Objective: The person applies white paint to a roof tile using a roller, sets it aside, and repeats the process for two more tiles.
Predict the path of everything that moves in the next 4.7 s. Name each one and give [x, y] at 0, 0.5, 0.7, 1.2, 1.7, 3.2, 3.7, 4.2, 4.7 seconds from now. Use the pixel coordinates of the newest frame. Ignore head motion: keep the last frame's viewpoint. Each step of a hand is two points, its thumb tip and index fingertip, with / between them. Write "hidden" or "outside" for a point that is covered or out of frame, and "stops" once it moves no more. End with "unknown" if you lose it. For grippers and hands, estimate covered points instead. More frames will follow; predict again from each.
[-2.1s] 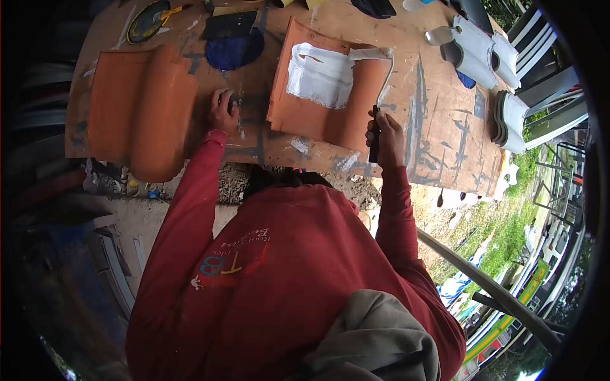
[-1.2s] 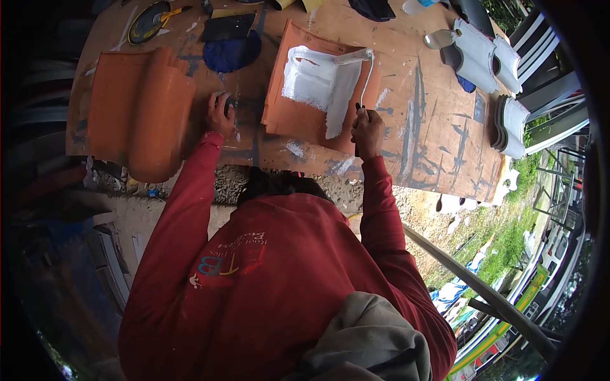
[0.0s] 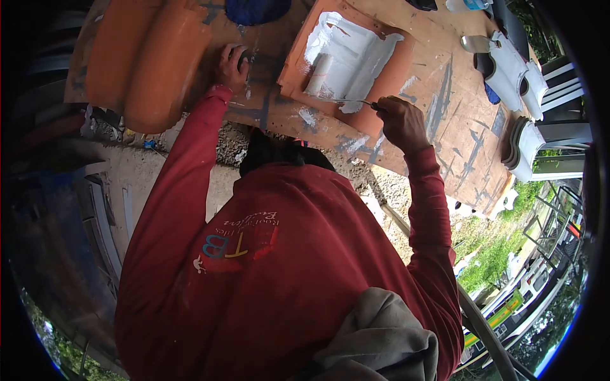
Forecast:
small paint roller with black handle: [341, 100] [334, 108] [336, 110] [324, 112] [317, 113] [323, 64] [325, 24] [311, 10] [296, 43]
right hand: [382, 109]/[380, 105] [375, 117]/[373, 114] [375, 119]/[371, 118] [366, 122]/[363, 121] [364, 126]/[355, 120] [339, 111]/[341, 109] [318, 47]/[318, 51] [303, 22]/[305, 27] [289, 67]/[292, 72]

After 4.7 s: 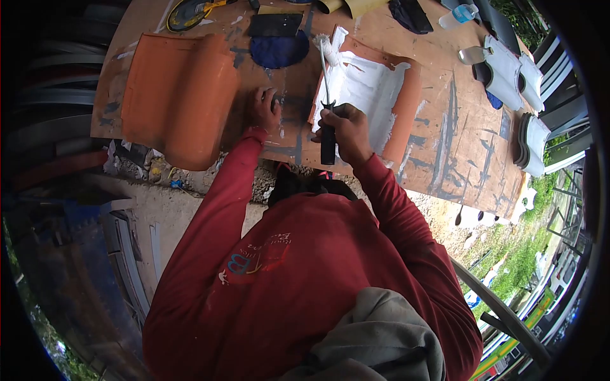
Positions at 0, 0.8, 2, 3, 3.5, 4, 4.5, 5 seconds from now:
small paint roller with black handle: [326, 86] [326, 134] [355, 105] [383, 93] [386, 56] [414, 72] [375, 51] [394, 59]
right hand: [323, 108]/[325, 112] [338, 167]/[341, 170] [396, 110]/[396, 109] [421, 92]/[424, 92] [398, 85]/[392, 92] [418, 94]/[414, 105] [387, 74]/[388, 81] [397, 81]/[396, 92]

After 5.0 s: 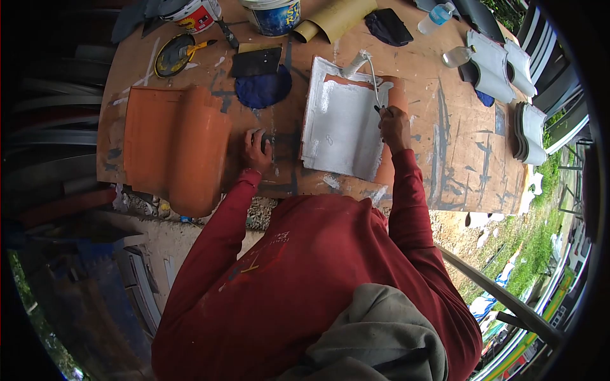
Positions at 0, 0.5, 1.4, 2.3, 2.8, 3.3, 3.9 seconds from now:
small paint roller with black handle: [375, 83] [393, 84] [396, 111] [347, 97] [395, 111] [385, 109] [398, 100]
right hand: [380, 106]/[380, 117] [404, 110]/[406, 118] [429, 107]/[427, 108] [387, 90]/[384, 88] [427, 104]/[428, 104] [419, 109]/[421, 109] [397, 123]/[392, 131]

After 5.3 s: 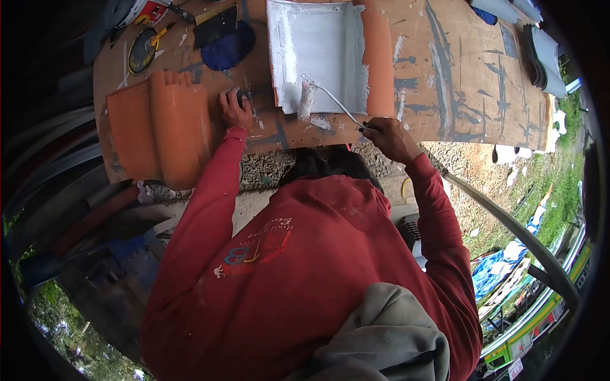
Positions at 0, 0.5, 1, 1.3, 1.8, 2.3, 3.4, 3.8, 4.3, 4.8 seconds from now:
small paint roller with black handle: [337, 103] [387, 113] [321, 106] [324, 112] [334, 115] [277, 32] [343, 43] [397, 80] [378, 23] [391, 118]
right hand: [368, 129]/[372, 130] [416, 141]/[421, 145] [337, 133]/[335, 144] [339, 140]/[343, 153] [353, 144]/[354, 157] [282, 52]/[278, 64] [356, 73]/[348, 87] [395, 113]/[388, 122] [376, 51]/[381, 59] [385, 153]/[384, 159]

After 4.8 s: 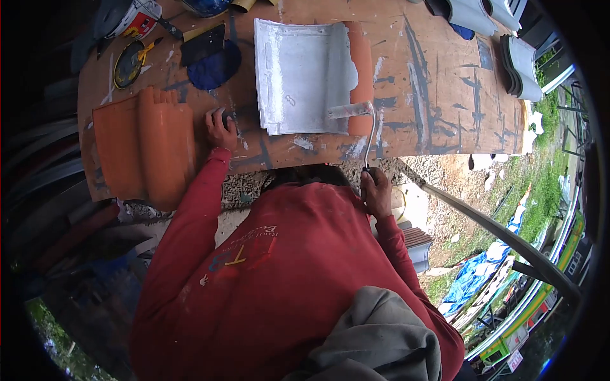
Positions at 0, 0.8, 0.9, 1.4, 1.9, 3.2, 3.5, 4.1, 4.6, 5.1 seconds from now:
small paint roller with black handle: [371, 137] [372, 45] [373, 47] [367, 45] [384, 151] [394, 96] [383, 43] [400, 135] [396, 142] [398, 75]
left hand: [229, 115]/[223, 105] [231, 115]/[225, 104] [231, 115]/[225, 104] [230, 115]/[225, 105] [232, 116]/[227, 106] [254, 124]/[252, 124] [253, 124]/[252, 125] [254, 123]/[254, 127] [254, 121]/[238, 117] [252, 122]/[240, 122]
right hand: [366, 170]/[365, 176] [364, 60]/[359, 72] [364, 67]/[360, 79] [356, 65]/[355, 75] [378, 182]/[378, 190] [399, 123]/[390, 124] [384, 61]/[379, 66] [402, 167]/[400, 168] [397, 174]/[392, 173] [398, 91]/[388, 95]

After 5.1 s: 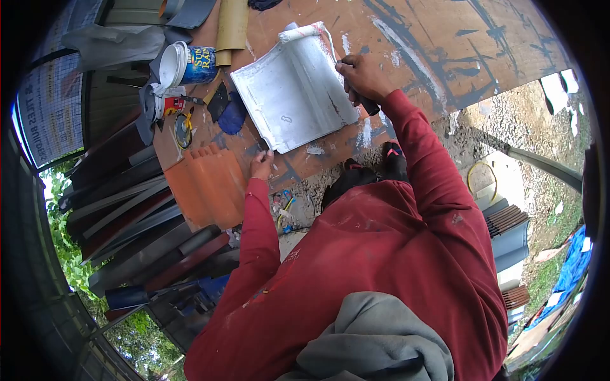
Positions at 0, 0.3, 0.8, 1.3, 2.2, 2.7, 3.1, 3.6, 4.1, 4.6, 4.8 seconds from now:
small paint roller with black handle: [333, 48] [351, 74] [354, 71] [367, 86] [391, 125] [366, 84] [388, 124] [386, 126] [357, 74] [401, 134] [378, 111]
right hand: [341, 63]/[341, 72] [362, 96]/[360, 104] [365, 84]/[363, 94] [384, 103]/[379, 112] [410, 148]/[403, 156] [382, 101]/[376, 108] [406, 148]/[398, 153] [404, 154]/[403, 159] [371, 95]/[368, 100] [418, 160]/[414, 161] [400, 140]/[399, 133]

